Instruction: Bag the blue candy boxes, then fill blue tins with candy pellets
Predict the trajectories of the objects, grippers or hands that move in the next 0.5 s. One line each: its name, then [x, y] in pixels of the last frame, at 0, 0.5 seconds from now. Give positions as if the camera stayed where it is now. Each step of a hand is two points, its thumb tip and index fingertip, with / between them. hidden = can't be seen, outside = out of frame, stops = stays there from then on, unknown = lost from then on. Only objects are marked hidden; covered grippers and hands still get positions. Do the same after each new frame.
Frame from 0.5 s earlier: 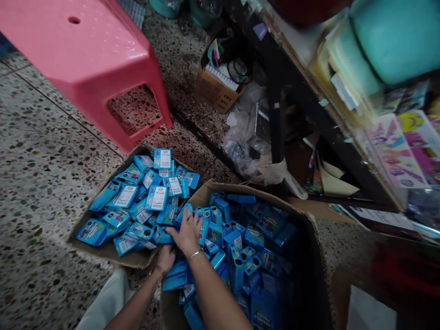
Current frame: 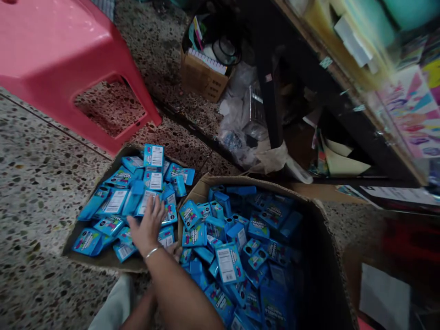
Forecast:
right hand: [127, 217]/[151, 196] [188, 207]/[194, 196]

